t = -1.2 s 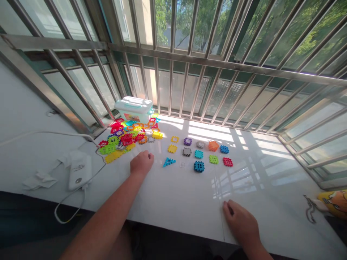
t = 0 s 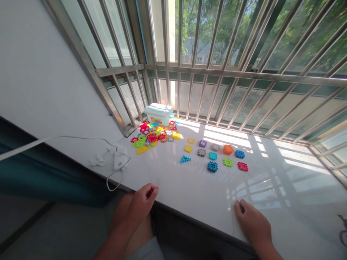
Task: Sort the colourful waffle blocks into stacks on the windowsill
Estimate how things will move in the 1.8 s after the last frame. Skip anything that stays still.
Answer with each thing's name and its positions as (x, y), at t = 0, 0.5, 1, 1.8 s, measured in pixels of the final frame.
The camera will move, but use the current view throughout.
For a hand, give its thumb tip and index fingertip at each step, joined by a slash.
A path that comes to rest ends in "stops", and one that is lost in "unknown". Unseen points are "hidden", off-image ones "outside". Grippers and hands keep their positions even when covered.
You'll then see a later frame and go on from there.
yellow solid waffle block: (142, 150) (140, 150) (157, 165) (162, 169)
left hand: (158, 188)/(154, 197) (154, 157)/(150, 151) (157, 173)/(160, 169) (162, 173)/(164, 166)

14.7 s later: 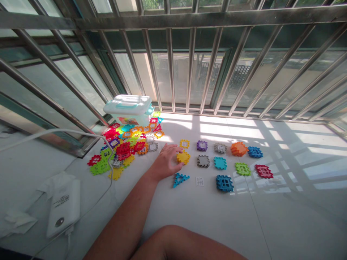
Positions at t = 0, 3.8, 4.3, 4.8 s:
grey waffle block with white window: (153, 147) (163, 148) (164, 145) (165, 142)
left hand: (181, 163)/(183, 154) (166, 151)/(163, 145) unknown

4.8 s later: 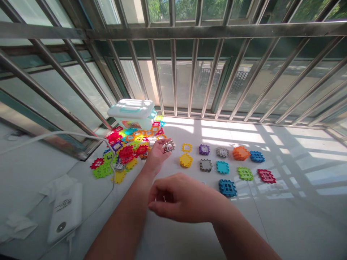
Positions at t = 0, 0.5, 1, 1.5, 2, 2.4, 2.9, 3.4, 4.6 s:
grey waffle block with white window: (169, 146) (175, 150) (177, 151) (177, 152) (188, 148) (222, 147) (222, 151) stops
left hand: (172, 153)/(166, 142) (175, 157)/(172, 144) (175, 155)/(172, 143) (174, 152)/(172, 148) (171, 151)/(174, 148) (162, 145)/(165, 145) stops
right hand: (161, 188)/(160, 187) (177, 157)/(175, 153) (180, 157)/(180, 157) (179, 156)/(176, 151) (188, 153)/(187, 146) (221, 149)/(223, 145) (225, 153)/(226, 149) stops

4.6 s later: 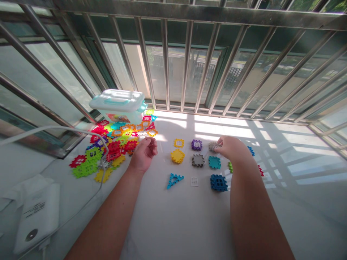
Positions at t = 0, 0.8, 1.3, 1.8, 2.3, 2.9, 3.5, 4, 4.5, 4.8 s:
orange waffle block with white window: (152, 133) (152, 133) (152, 133) (152, 133) (152, 133) (158, 146) (170, 144) (171, 148) (170, 148) (192, 137)
left hand: (150, 140)/(153, 142) (150, 140)/(154, 141) (150, 140)/(153, 141) (156, 145)/(156, 141) (160, 148)/(157, 138) (161, 147)/(159, 147) (169, 152)/(164, 140) (165, 152)/(162, 143) (164, 149)/(162, 142) (156, 140)/(154, 142)
right hand: (216, 149)/(218, 145) (216, 151)/(216, 144) (216, 150)/(217, 145) (211, 146)/(214, 140) (169, 166)/(171, 159) (165, 171)/(167, 163) (172, 148)/(174, 138) (171, 151)/(171, 142) (176, 153)/(171, 142) (196, 144)/(192, 132)

